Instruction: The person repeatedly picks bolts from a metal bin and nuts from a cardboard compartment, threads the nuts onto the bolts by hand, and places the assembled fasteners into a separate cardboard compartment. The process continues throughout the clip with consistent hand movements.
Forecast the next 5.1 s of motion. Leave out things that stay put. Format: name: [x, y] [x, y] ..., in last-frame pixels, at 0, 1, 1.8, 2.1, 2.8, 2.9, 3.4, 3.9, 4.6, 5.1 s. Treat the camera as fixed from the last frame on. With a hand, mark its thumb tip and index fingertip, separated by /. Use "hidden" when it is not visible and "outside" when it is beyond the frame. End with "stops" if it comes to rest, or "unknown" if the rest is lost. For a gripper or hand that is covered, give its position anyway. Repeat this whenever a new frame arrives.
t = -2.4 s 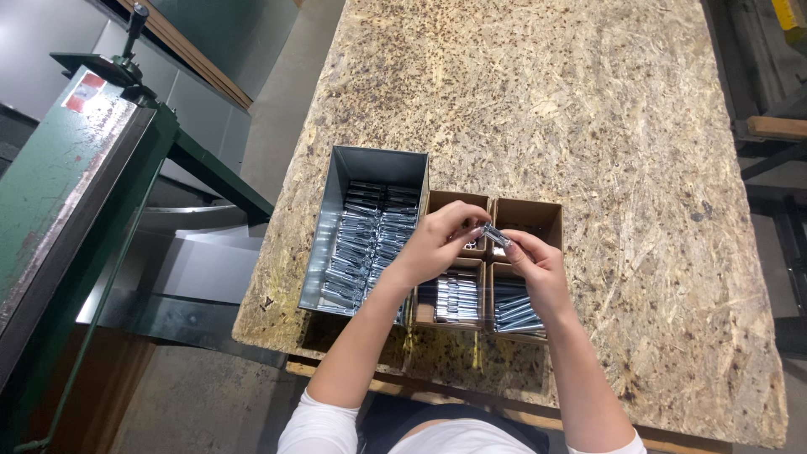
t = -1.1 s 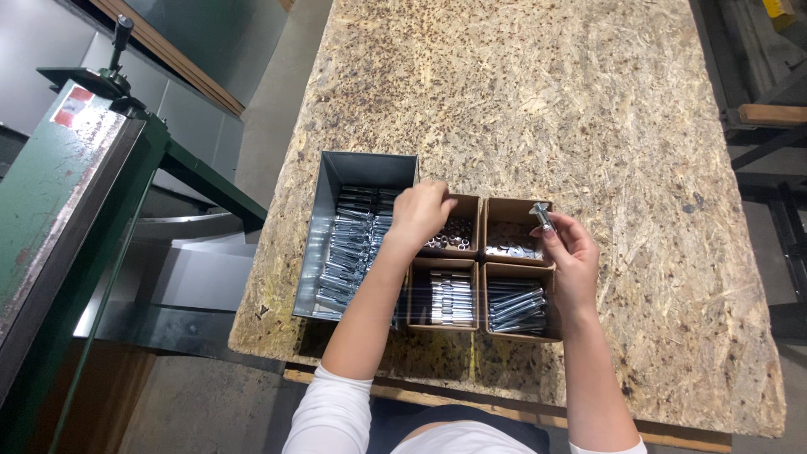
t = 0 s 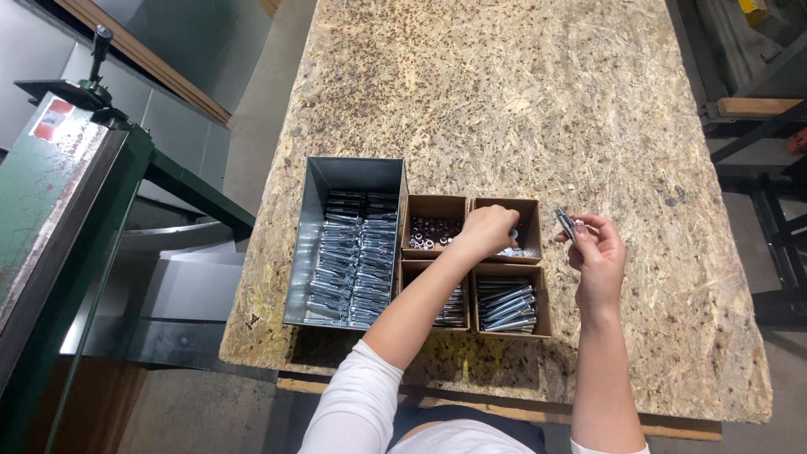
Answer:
silver anchor bolt: [566, 223] [526, 250] [506, 298] hidden hidden hidden hidden hidden hidden hidden
silver anchor bolt: hidden hidden hidden hidden hidden hidden hidden [428, 234] [455, 245] [465, 240]
left hand: [518, 246]/[511, 229] [432, 283]/[427, 286] [442, 297]/[439, 295] [425, 274]/[425, 276] [335, 252]/[333, 242] [350, 247]/[345, 230] [355, 228]/[349, 226] [409, 223]/[421, 217] [446, 231]/[445, 233] [449, 230]/[459, 224]
right hand: [579, 228]/[578, 219] [539, 258]/[532, 253] [512, 303]/[507, 297] [520, 305]/[518, 304] [488, 275]/[480, 272] [466, 276]/[460, 271] [451, 263]/[444, 256] [432, 254]/[434, 220] [459, 255]/[455, 245] [468, 249]/[463, 236]

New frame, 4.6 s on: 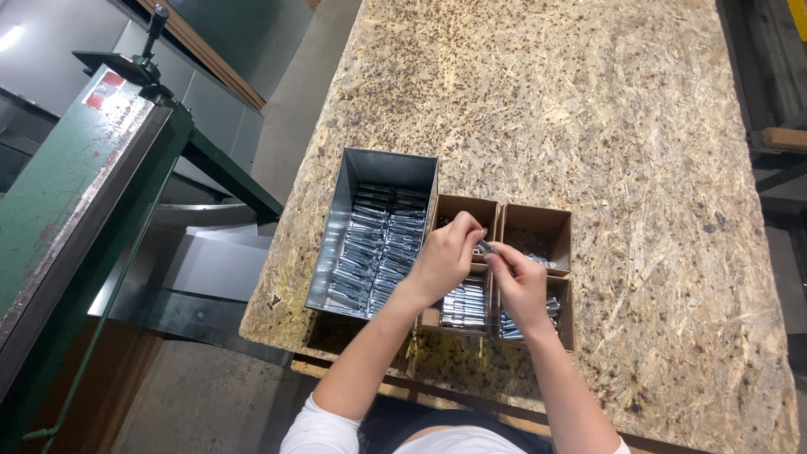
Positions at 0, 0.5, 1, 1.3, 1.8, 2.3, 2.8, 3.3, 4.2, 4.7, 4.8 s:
silver anchor bolt: [485, 247] [497, 242] [506, 241] [513, 240] [556, 234] [570, 238] [565, 240] [602, 242] [517, 254] [511, 263] [510, 264]
left hand: [480, 232]/[478, 233] [483, 231]/[493, 226] [497, 224]/[486, 226] [497, 216]/[488, 240] [471, 223]/[466, 218] [470, 199]/[475, 203] [553, 240]/[564, 221] [557, 251]/[561, 248] [433, 259]/[428, 254] [439, 276]/[442, 276] [440, 277]/[443, 277]
right hand: [488, 257]/[485, 247] [498, 252]/[495, 239] [507, 244]/[500, 235] [511, 244]/[510, 233] [547, 239]/[553, 227] [558, 245]/[571, 229] [555, 245]/[572, 228] [587, 249]/[608, 235] [529, 259]/[523, 253] [523, 266]/[515, 257] [523, 267]/[515, 258]

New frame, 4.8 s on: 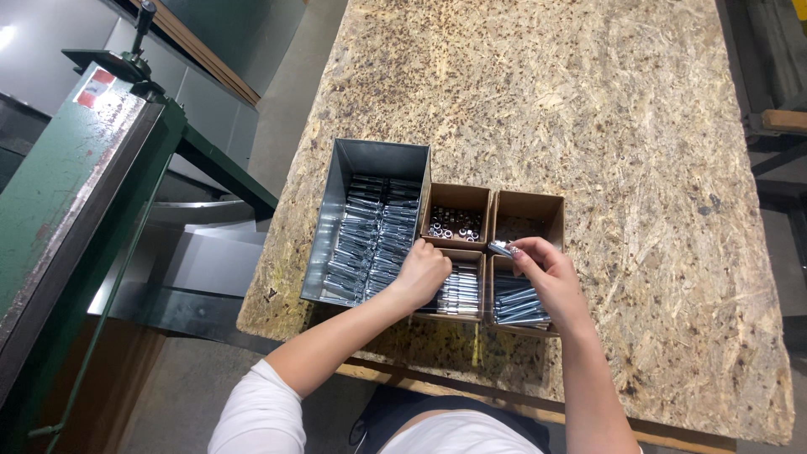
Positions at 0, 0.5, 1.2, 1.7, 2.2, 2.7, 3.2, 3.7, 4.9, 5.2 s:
silver anchor bolt: [503, 250] [503, 252] [519, 256] [540, 274] hidden hidden hidden hidden hidden hidden
silver anchor bolt: hidden hidden hidden hidden hidden hidden hidden [360, 206] [489, 227] [492, 232]
left hand: [436, 267]/[438, 266] [438, 270]/[442, 271] [437, 249]/[446, 242] [524, 277]/[522, 276] [529, 287]/[529, 291] [524, 292]/[529, 290] [375, 221]/[372, 211] [361, 207]/[361, 207] [474, 225]/[474, 222] [479, 219]/[473, 231]
right hand: [516, 253]/[507, 244] [517, 258]/[509, 248] [530, 272]/[527, 256] [548, 279]/[543, 265] [583, 269]/[579, 263] [565, 268]/[562, 261] [538, 270]/[534, 263] [495, 271]/[487, 265] [497, 233]/[485, 222] [497, 241]/[487, 227]

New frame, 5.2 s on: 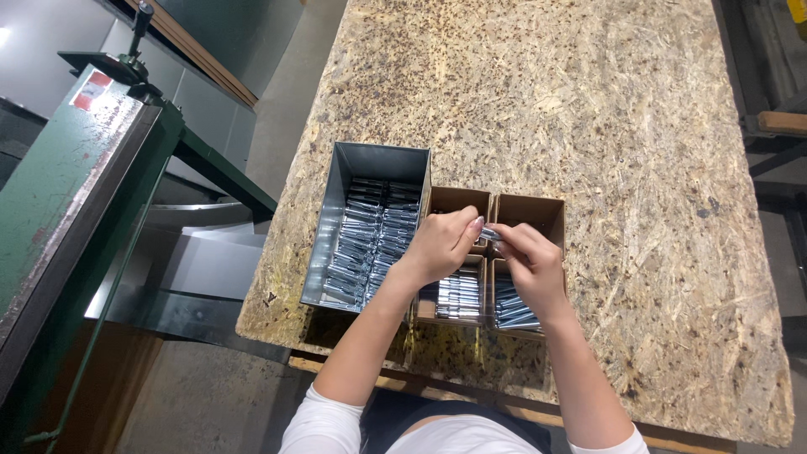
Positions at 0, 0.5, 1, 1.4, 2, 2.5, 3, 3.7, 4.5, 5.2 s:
silver anchor bolt: [492, 235] [499, 230] [498, 223] [527, 218] [548, 221] [586, 222] [587, 224] [492, 254] [511, 251] [514, 250]
left hand: [478, 222]/[472, 234] [477, 217]/[488, 218] [484, 203]/[478, 213] [469, 211]/[459, 213] [494, 185]/[495, 185] [533, 221]/[541, 212] [547, 237]/[551, 226] [479, 256]/[476, 249] [427, 267]/[431, 265] [417, 264]/[424, 252]
right hand: [496, 243]/[486, 230] [506, 239]/[499, 224] [501, 231]/[495, 216] [522, 229]/[524, 212] [546, 229]/[550, 213] [586, 233]/[588, 222] [588, 232]/[595, 221] [507, 248]/[493, 248] [532, 246]/[514, 246] [538, 245]/[520, 243]

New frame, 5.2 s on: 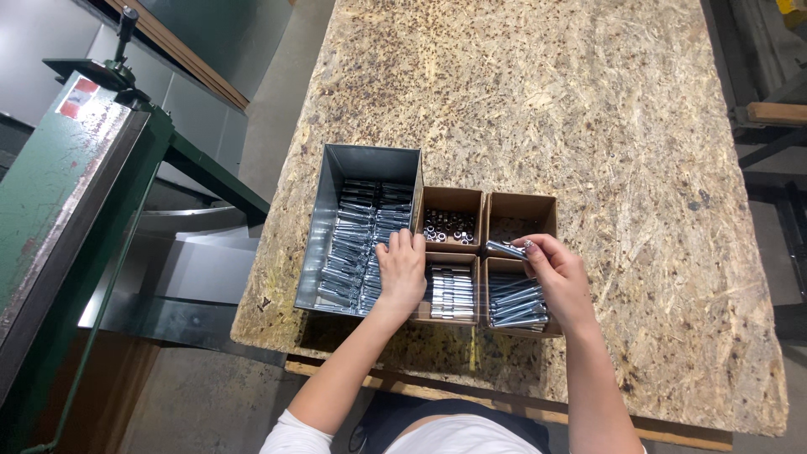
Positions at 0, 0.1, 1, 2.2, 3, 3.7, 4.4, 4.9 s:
silver anchor bolt: [507, 250] [505, 244] [526, 275] hidden hidden hidden hidden hidden
silver anchor bolt: hidden hidden hidden hidden [360, 210] [474, 238] [487, 237] [490, 220]
left hand: [411, 265]/[418, 253] [415, 262]/[418, 251] [501, 286]/[500, 279] [337, 211]/[340, 205] [366, 212]/[363, 207] [465, 227]/[460, 231] [468, 235]/[476, 223] [476, 187]/[460, 220]
right hand: [530, 244]/[512, 242] [523, 251]/[511, 242] [580, 254]/[580, 242] [548, 253]/[543, 242] [486, 261]/[478, 249] [479, 243]/[470, 232] [490, 244]/[481, 232] [491, 234]/[489, 220]

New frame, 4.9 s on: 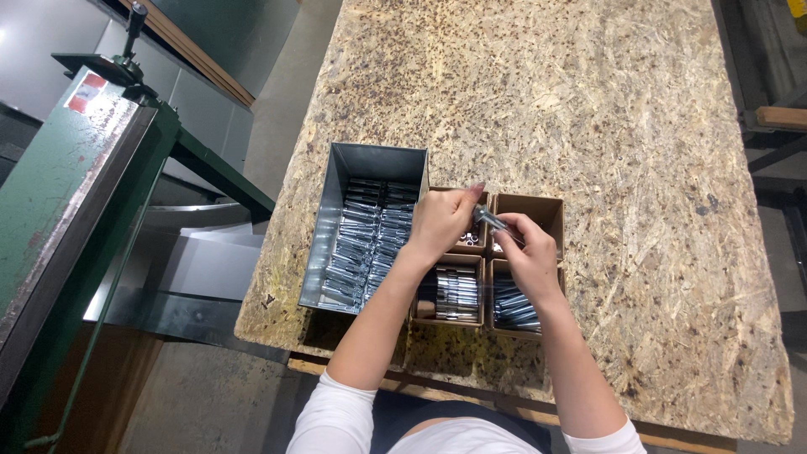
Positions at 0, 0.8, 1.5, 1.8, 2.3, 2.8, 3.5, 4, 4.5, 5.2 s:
silver anchor bolt: [494, 221] [532, 213] [539, 216] [577, 217] [577, 224] [499, 257] [512, 251] [529, 252] [537, 248] [527, 315]
left hand: [482, 188]/[465, 221] [456, 216]/[455, 219] [532, 211]/[542, 193] [532, 219]/[533, 210] [544, 218]/[550, 213] [490, 265]/[484, 252] [424, 275]/[427, 271] [414, 272]/[422, 264] [418, 280]/[420, 260] [429, 260]/[413, 248]
right hand: [496, 234]/[494, 221] [529, 230]/[532, 217] [546, 221]/[538, 214] [585, 226]/[579, 220] [586, 231]/[579, 226] [503, 248]/[496, 239] [530, 249]/[521, 245] [545, 245]/[536, 241] [540, 263]/[540, 242] [532, 322]/[530, 315]

